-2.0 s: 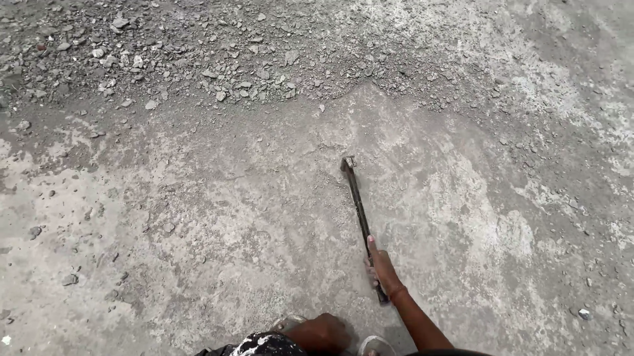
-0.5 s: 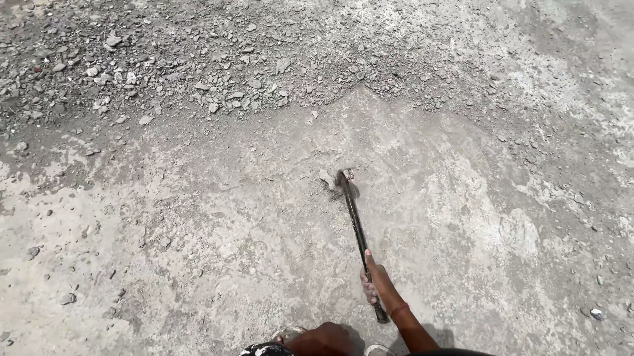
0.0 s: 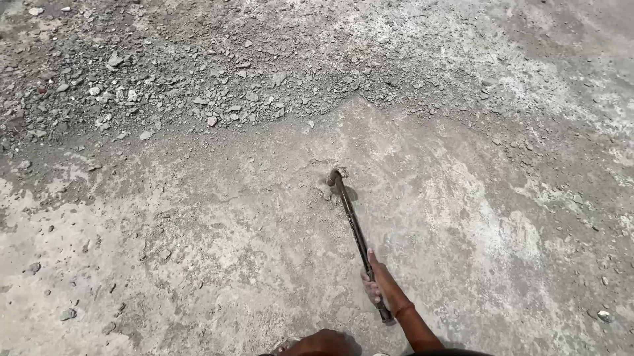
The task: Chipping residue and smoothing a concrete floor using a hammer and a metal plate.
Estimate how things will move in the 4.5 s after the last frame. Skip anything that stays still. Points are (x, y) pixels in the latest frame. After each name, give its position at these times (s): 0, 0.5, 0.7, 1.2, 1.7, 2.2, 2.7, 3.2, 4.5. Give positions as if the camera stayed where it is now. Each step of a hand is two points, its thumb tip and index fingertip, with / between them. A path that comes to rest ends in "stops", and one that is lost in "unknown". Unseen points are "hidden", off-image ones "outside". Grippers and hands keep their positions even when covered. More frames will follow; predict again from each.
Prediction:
claw hammer with black handle: (358, 235) (366, 232) (425, 204) (471, 217) (426, 229) (403, 247) (389, 251) (354, 242) (279, 153)
rectangular metal plate: hidden hidden (335, 302) (286, 134) (243, 142) (284, 212) (340, 308) (340, 314) (324, 310)
right hand: (368, 243)/(369, 273) (378, 243)/(368, 269) (428, 235)/(414, 263) (467, 242)/(450, 265) (427, 251)/(417, 275) (397, 264)/(386, 281) (379, 281)/(367, 286) (329, 322)/(349, 290) (319, 318)/(327, 303)

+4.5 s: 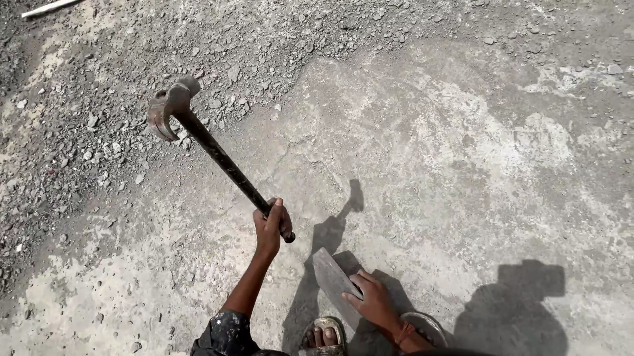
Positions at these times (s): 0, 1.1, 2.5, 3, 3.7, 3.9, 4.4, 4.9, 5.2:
claw hammer with black handle: (226, 166) (272, 182) (245, 116) (250, 126) (278, 198) (273, 132) (265, 146) (228, 109) (272, 189)
rectangular metal plate: (339, 287) (338, 276) (339, 278) (343, 275) (355, 272) (346, 275) (351, 273) (356, 277) (360, 273)
left hand: (278, 201)/(279, 219) (282, 222)/(277, 232) (273, 174)/(268, 189) (284, 181)/(273, 198) (260, 224)/(254, 230) (282, 193)/(274, 203) (276, 201)/(269, 212) (267, 166)/(268, 180) (270, 222)/(266, 230)
right hand: (344, 294)/(351, 277) (345, 288)/(350, 277) (348, 289)/(353, 279) (351, 288)/(358, 277) (356, 286)/(359, 276) (350, 288)/(354, 278) (355, 285)/(358, 274) (358, 291)/(363, 282) (362, 285)/(366, 278)

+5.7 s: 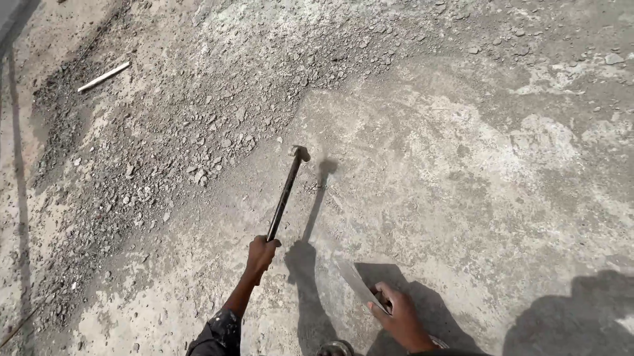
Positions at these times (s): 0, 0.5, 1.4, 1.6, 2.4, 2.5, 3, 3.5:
claw hammer with black handle: (280, 208) (291, 227) (292, 223) (250, 174) (282, 215) (301, 226) (215, 239) (228, 264)
rectangular metal plate: (361, 287) (366, 287) (369, 277) (376, 282) (371, 285) (382, 287) (361, 289) (293, 147)
left hand: (277, 239)/(272, 245) (287, 257)/(285, 261) (275, 259)/(274, 264) (249, 222)/(246, 230) (285, 249)/(283, 257) (283, 262)/(279, 266) (217, 279)/(215, 282) (225, 302)/(218, 307)
right hand: (368, 299)/(372, 292) (373, 298)/(377, 286) (376, 291)/(382, 281) (380, 294)/(388, 286) (376, 295)/(381, 287) (387, 301)/(393, 288) (368, 309)/(349, 293) (302, 151)/(292, 145)

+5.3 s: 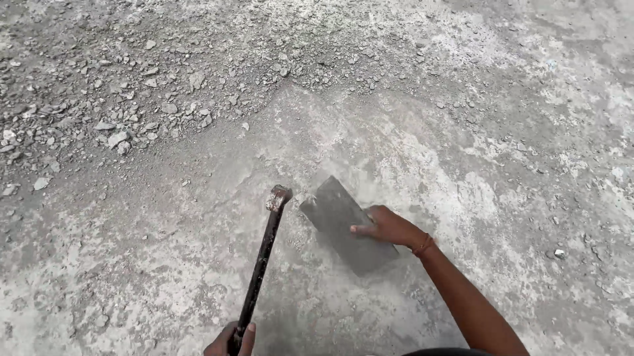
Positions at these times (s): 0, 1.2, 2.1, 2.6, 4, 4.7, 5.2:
claw hammer with black handle: (258, 277) (349, 260) (357, 250) (357, 238) (416, 158) (335, 200) (336, 195)
rectangular metal plate: (349, 225) (322, 321) (331, 324) (330, 322) (310, 326) (319, 334) (323, 330)
left hand: (251, 325)/(246, 326) outside/(337, 301) (340, 328)/(340, 310) (338, 309)/(338, 306) (320, 336)/(317, 313) (321, 341)/(319, 320) (321, 331)/(319, 314)
right hand: (349, 229)/(364, 231) (361, 279)/(368, 300) (368, 262)/(374, 287) (373, 251)/(379, 279) (391, 207)/(374, 218) (352, 211)/(360, 239) (346, 208)/(353, 235)

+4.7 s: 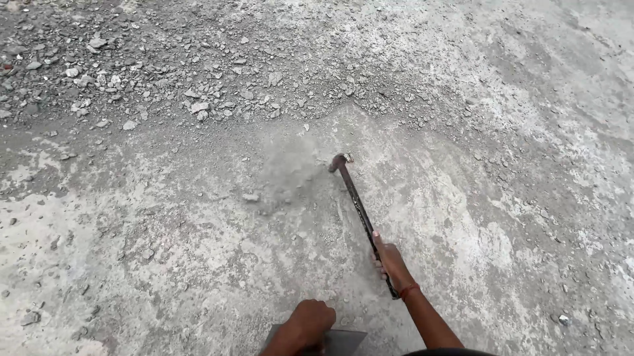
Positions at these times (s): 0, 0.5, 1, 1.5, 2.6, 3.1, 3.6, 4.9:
claw hammer with black handle: (364, 220) (363, 217) (363, 225) (374, 208) (366, 236) (380, 217) (415, 228) (364, 241)
right hand: (377, 232)/(377, 259) (369, 231)/(369, 257) (368, 238)/(367, 262) (374, 226)/(372, 251) (375, 237)/(374, 262) (371, 243)/(364, 263) (399, 258)/(382, 275) (378, 271)/(373, 301)

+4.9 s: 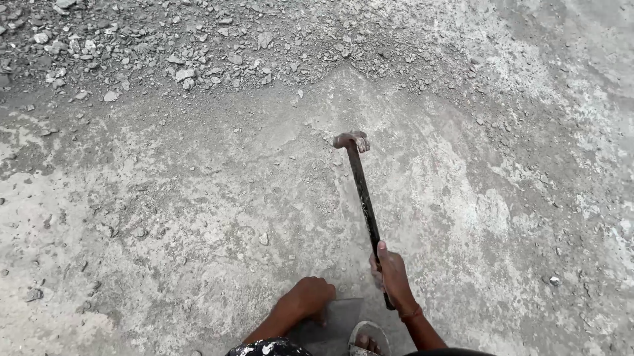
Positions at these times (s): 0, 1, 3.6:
claw hammer with black handle: (369, 214) (398, 232) (415, 199)
rectangular metal plate: (321, 318) (320, 268) (178, 124)
left hand: (321, 320)/(321, 301) (310, 276)/(329, 262) (177, 124)/(171, 120)
right hand: (383, 243)/(377, 272) (404, 260)/(399, 287) (415, 217)/(401, 237)

